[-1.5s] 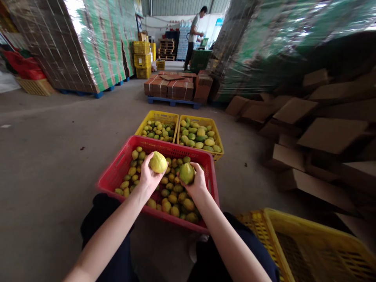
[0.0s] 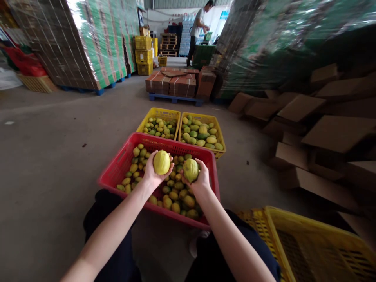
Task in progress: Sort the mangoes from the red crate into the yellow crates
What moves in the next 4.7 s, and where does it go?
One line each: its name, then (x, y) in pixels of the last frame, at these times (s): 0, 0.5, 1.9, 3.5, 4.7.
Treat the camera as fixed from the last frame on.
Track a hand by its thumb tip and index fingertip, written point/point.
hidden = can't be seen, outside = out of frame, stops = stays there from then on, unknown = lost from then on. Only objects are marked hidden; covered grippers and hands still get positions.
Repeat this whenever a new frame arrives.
large yellow mango: (162, 162) (166, 172) (163, 166) (173, 174) (182, 169)
light green mango: (190, 169) (187, 174) (181, 171) (159, 168) (167, 165)
left hand: (159, 151)/(168, 153) (168, 157)/(175, 165) (159, 158)/(165, 160) (159, 158)/(160, 160) (168, 159)/(168, 158)
right hand: (195, 159)/(190, 161) (192, 162)/(182, 165) (181, 162)/(181, 164) (175, 170)/(170, 163) (183, 158)/(184, 159)

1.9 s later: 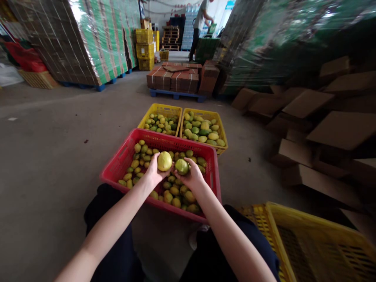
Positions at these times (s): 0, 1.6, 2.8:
large yellow mango: (164, 161) (175, 169) (183, 164)
light green mango: (182, 166) (161, 163) (168, 160)
left hand: (160, 153)/(166, 155) (160, 153)/(161, 155) (169, 154)/(169, 153)
right hand: (182, 158)/(182, 159) (176, 165)/(171, 158) (184, 153)/(185, 154)

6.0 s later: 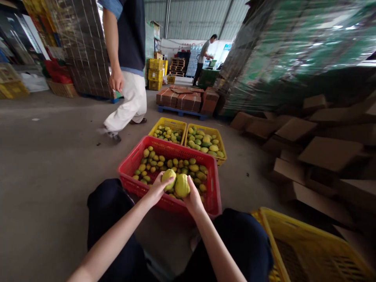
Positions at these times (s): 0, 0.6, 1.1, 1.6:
large yellow mango: (182, 186) (184, 208) (186, 202) (196, 212)
light green mango: (169, 179) (162, 199) (159, 189) (169, 170)
left hand: (173, 176)/(170, 174) (161, 185)/(169, 188) (159, 176)/(166, 181) (169, 160)/(171, 160)
right hand: (186, 176)/(181, 177) (192, 190)/(181, 194) (193, 185)/(183, 189) (200, 202)/(194, 199)

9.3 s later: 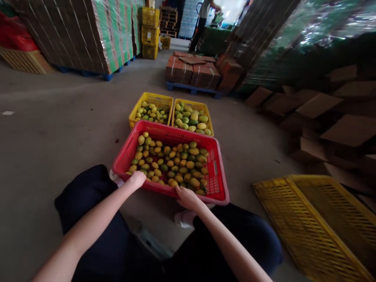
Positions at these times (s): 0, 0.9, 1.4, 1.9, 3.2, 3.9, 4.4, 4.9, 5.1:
bright yellow mango: hidden hidden hidden hidden hidden (167, 166) (157, 169) (167, 150) (164, 148)
dark green mango: hidden hidden hidden hidden (207, 160) (200, 168) (188, 178) (192, 152) (189, 149)
right hand: (179, 201)/(175, 190) (177, 195)/(174, 192) (180, 179)/(179, 176) (168, 177)/(168, 175) (210, 153)/(208, 155) (200, 165)/(201, 160) (180, 187)/(190, 169) (198, 143)/(189, 149) (188, 151)/(188, 150)

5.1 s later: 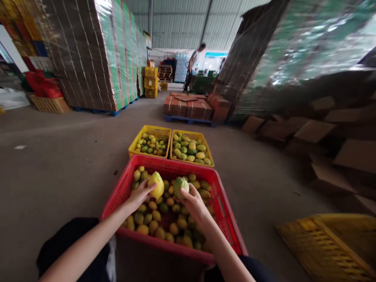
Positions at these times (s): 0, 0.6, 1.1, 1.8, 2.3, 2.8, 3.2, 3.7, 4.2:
bright yellow mango: (156, 185) (158, 195) (159, 194) (157, 194) (147, 193) (147, 200) (142, 202) (145, 200) (151, 210)
dark green mango: (181, 187) (176, 195) (176, 195) (172, 195) (172, 201) (175, 205) (175, 204) (172, 205) (170, 208)
left hand: (156, 186)/(156, 182) (163, 207)/(160, 185) (162, 206)/(161, 184) (152, 186)/(160, 187) (144, 182)/(149, 182) (146, 191)/(154, 190) (141, 193)/(149, 192) (145, 185)/(151, 191) (153, 196)/(156, 204)
right hand: (180, 190)/(180, 188) (169, 201)/(177, 188) (172, 199)/(178, 187) (175, 188)/(170, 191) (176, 186)/(172, 193) (178, 194)/(173, 195) (176, 195)/(174, 197) (178, 190)/(170, 198) (177, 193)/(165, 201)

